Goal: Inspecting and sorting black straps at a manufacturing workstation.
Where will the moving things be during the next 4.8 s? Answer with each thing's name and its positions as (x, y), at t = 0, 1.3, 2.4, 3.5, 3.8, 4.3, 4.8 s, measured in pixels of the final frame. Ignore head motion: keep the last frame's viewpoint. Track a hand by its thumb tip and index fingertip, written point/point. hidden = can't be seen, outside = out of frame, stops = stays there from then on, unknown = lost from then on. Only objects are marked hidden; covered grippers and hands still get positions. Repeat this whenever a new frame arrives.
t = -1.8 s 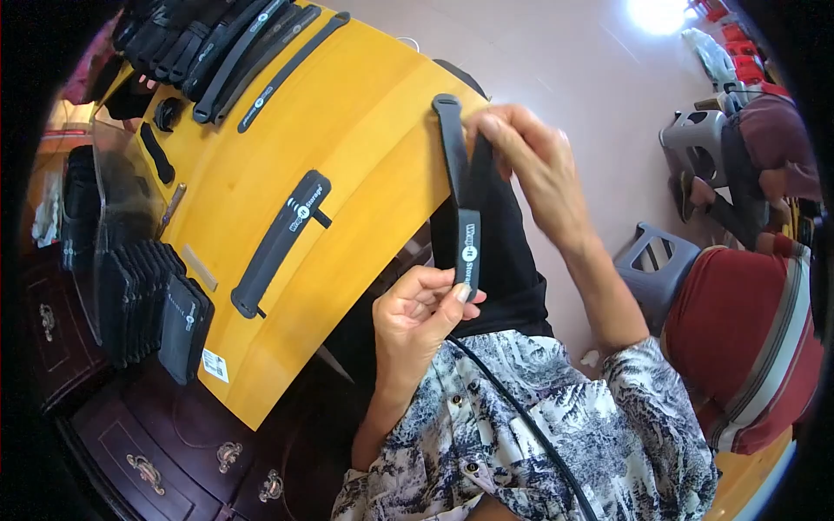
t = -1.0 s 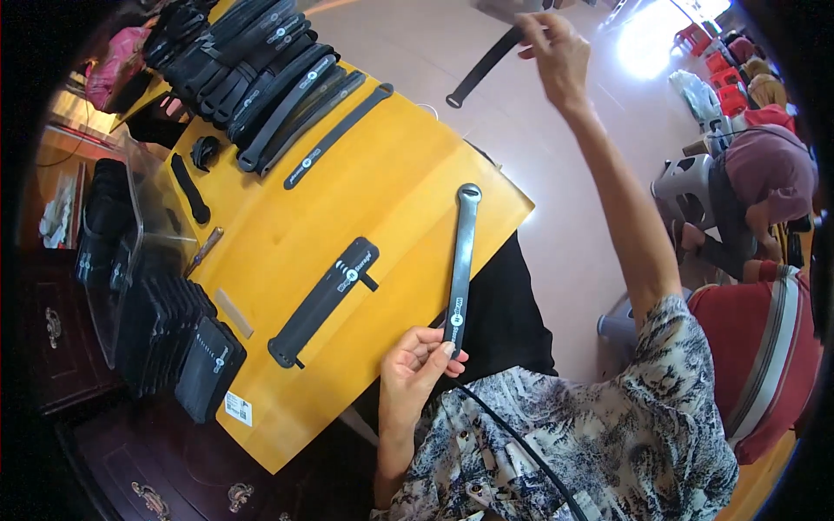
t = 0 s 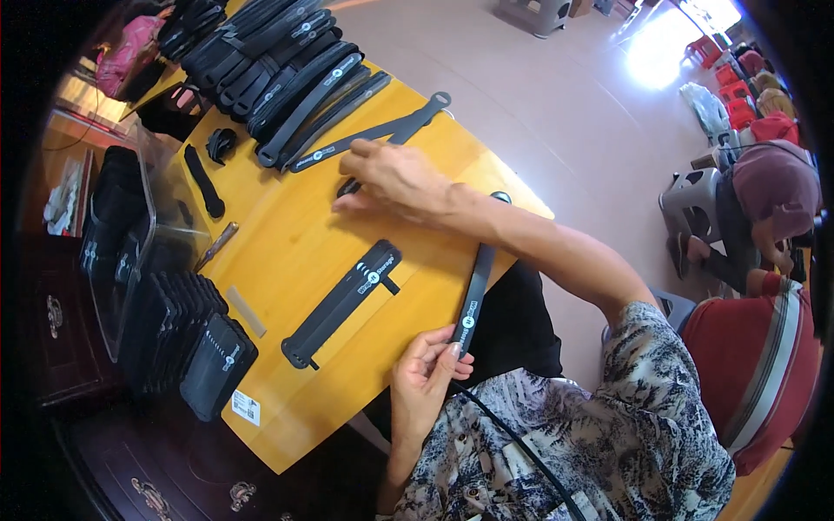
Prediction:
black strap with white logo: (397, 137) (422, 98) (398, 163) (388, 151) (376, 150) stops
black strap with white logo: (365, 135) (380, 128) (364, 130) stops
black strap with white logo: (480, 277) (459, 265) (459, 265) (459, 265) (459, 265) (467, 275) (494, 317)
left hand: (455, 346)/(454, 328) (355, 150)/(354, 143) (317, 161)/(319, 151) (338, 183)/(341, 165) (331, 195)/(329, 172) (407, 361)/(410, 346) (462, 369)/(462, 344)
right hand: (352, 186)/(357, 167) (458, 64)/(455, 69) (366, 182)/(355, 175) (420, 153)/(398, 142) (429, 174)/(412, 156) (465, 313)/(445, 294) (492, 340)/(482, 321)

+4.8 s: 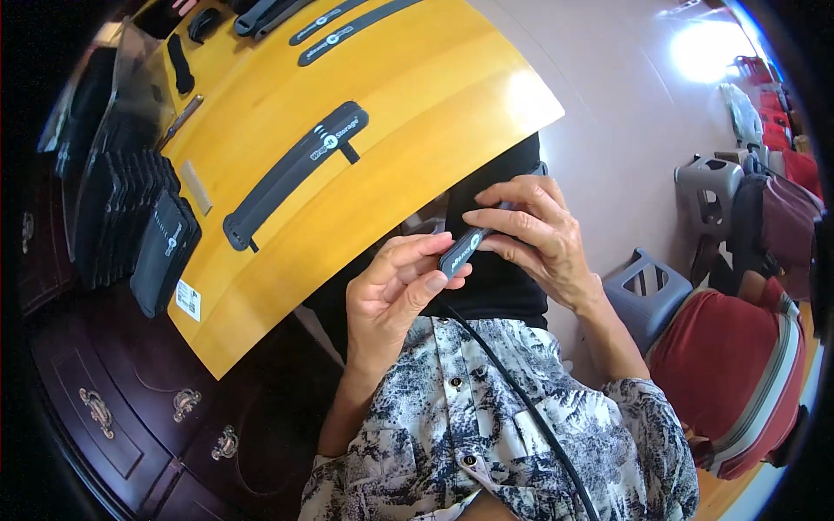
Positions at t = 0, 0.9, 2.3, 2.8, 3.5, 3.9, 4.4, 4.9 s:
black strap with white logo: (493, 219) (504, 156) (499, 155) (508, 159) (512, 153) (504, 153) (509, 157) (493, 145)
left hand: (443, 275)/(447, 240) (495, 244)/(491, 213) (525, 252)/(516, 219) (532, 250)/(521, 207) (510, 252)/(506, 223) (480, 251)/(484, 226) (475, 245)/(479, 232) (474, 238)/(484, 240)
right hand: (487, 246)/(478, 215) (521, 204)/(505, 173) (550, 262)/(553, 246) (554, 270)/(557, 252) (536, 254)/(542, 246) (505, 253)/(524, 246) (498, 245)/(513, 243) (492, 259)/(496, 215)

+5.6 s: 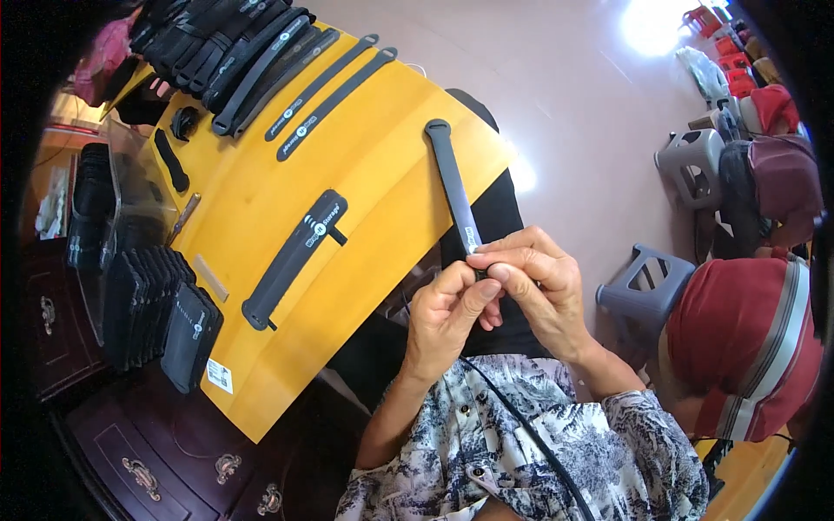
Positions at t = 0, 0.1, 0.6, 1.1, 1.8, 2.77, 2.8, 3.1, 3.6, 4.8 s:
black strap with white logo: (455, 195) (499, 263) (535, 252) (211, 236) (210, 220) (221, 214) stops
black strap with white logo: (455, 195) (478, 188) (630, 80) (655, 141) (529, 313) (357, 307) (357, 305) (349, 306) (339, 300) (330, 293)
left hand: (493, 283)/(493, 296) (506, 290)/(501, 305) (484, 366)/(466, 368) (223, 304)/(242, 317) (219, 273)/(230, 302) (309, 365)/(312, 341) (304, 364)/(307, 341) (293, 367)/(294, 359) (281, 363)/(277, 350) (277, 349)/(265, 349)
right hand: (499, 269)/(484, 255) (526, 228)/(508, 237) (660, 62)/(649, 62) (723, 127)/(706, 111) (589, 250)/(579, 223) (416, 257)/(402, 236) (415, 254)/(402, 233) (418, 253)/(413, 230) (412, 228)/(418, 223) (395, 205)/(411, 208)

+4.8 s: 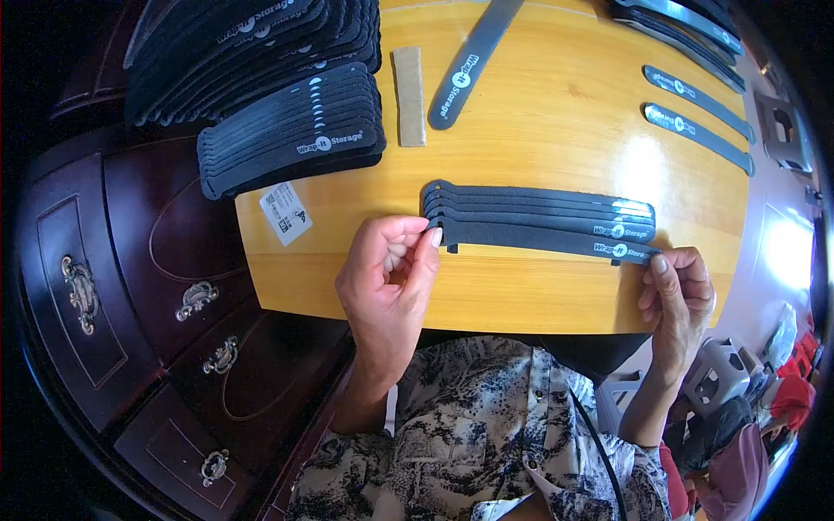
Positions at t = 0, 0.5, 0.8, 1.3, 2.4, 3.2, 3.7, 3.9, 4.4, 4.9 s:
black strap with white logo: (704, 137) (704, 137) (704, 137) (704, 137) (704, 137) (704, 137) (703, 191) (723, 242) (645, 305) (573, 270)
black strap with white logo: (545, 240) (547, 240) (548, 244) (565, 243) (554, 231) (561, 227) (553, 228) stops
left hand: (432, 235)/(419, 226) (436, 236)/(420, 223) (433, 238)/(417, 232) (444, 236)/(428, 234) (434, 232)/(431, 226) (504, 229)/(499, 225) (512, 258)/(513, 251) (533, 285)/(535, 278) (531, 321)/(535, 295) (444, 276)/(446, 258)
right hand: (659, 255)/(659, 263) (661, 258)/(661, 266) (649, 258)/(648, 264) (655, 255)/(654, 267) (652, 237)/(660, 244) (652, 209)/(663, 209) (688, 179)/(687, 161) (708, 243)/(710, 240) (665, 290)/(657, 273) (652, 279)/(643, 274)

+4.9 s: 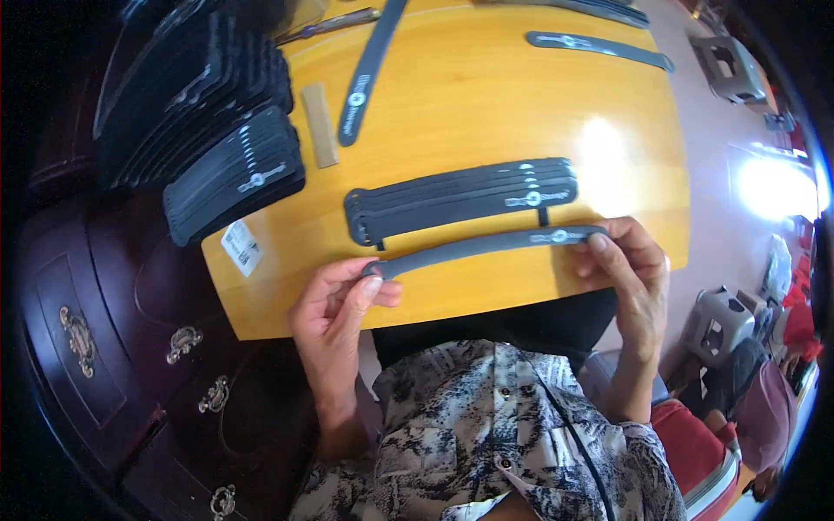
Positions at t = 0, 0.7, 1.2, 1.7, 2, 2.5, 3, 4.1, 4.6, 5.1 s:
black strap with white logo: (485, 244) (478, 234) (475, 231) (475, 228) (477, 228) (484, 226) (489, 224) (479, 218) (471, 218) (471, 218)
black strap with white logo: (605, 47) (605, 47) (605, 47) (605, 47) (605, 47) (605, 47) (605, 47) (605, 47) (607, 75) (643, 221)
left hand: (372, 277)/(373, 260) (369, 253)/(356, 245) (371, 249)/(357, 242) (372, 247)/(355, 240) (368, 250)/(353, 245) (367, 249)/(353, 247) (371, 249)/(361, 253) (431, 233)/(423, 224) (506, 226)/(501, 222) (521, 271)/(523, 249)
right hand: (600, 237)/(590, 235) (604, 234)/(604, 236) (605, 225)/(606, 228) (603, 217)/(603, 223) (598, 219)/(598, 224) (592, 219)/(595, 229) (592, 213)/(599, 224) (538, 203)/(553, 208) (612, 76)/(603, 55) (673, 204)/(661, 199)

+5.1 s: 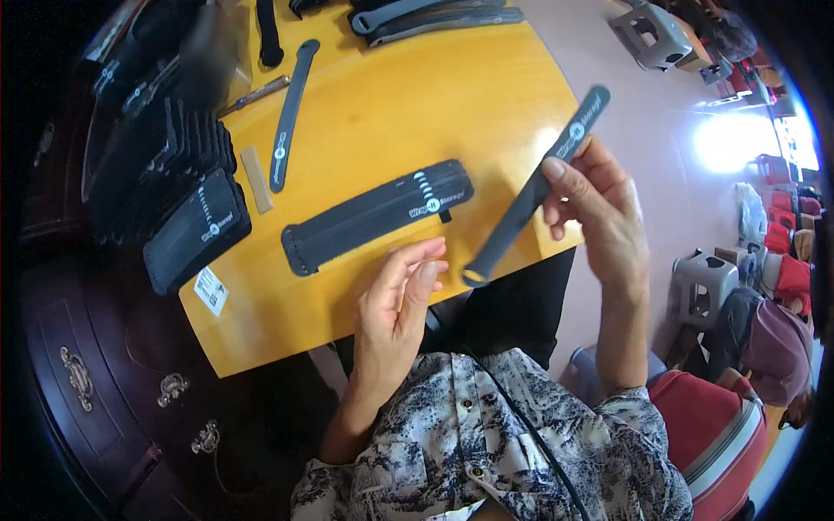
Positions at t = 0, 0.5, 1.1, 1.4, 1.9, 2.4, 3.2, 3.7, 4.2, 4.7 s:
black strap with white logo: (537, 186) (437, 260) (402, 256) (399, 250) (398, 245) (397, 242) (397, 241) (403, 235) (397, 238) (388, 234)
left hand: (435, 264)/(437, 246) (359, 313)/(355, 294) (316, 296)/(310, 284) (315, 283)/(303, 278) (316, 279)/(302, 273) (318, 277)/(303, 272) (312, 278)/(298, 277) (311, 276)/(301, 280) (312, 277)/(302, 280) (338, 244)/(358, 239)
right hand: (558, 159)/(552, 161) (513, 220)/(513, 215) (517, 225)/(519, 226) (514, 218)/(520, 222) (513, 206)/(516, 211) (509, 201)/(513, 208) (503, 206)/(505, 210) (499, 203)/(506, 214) (495, 197)/(509, 207) (415, 208)/(431, 234)

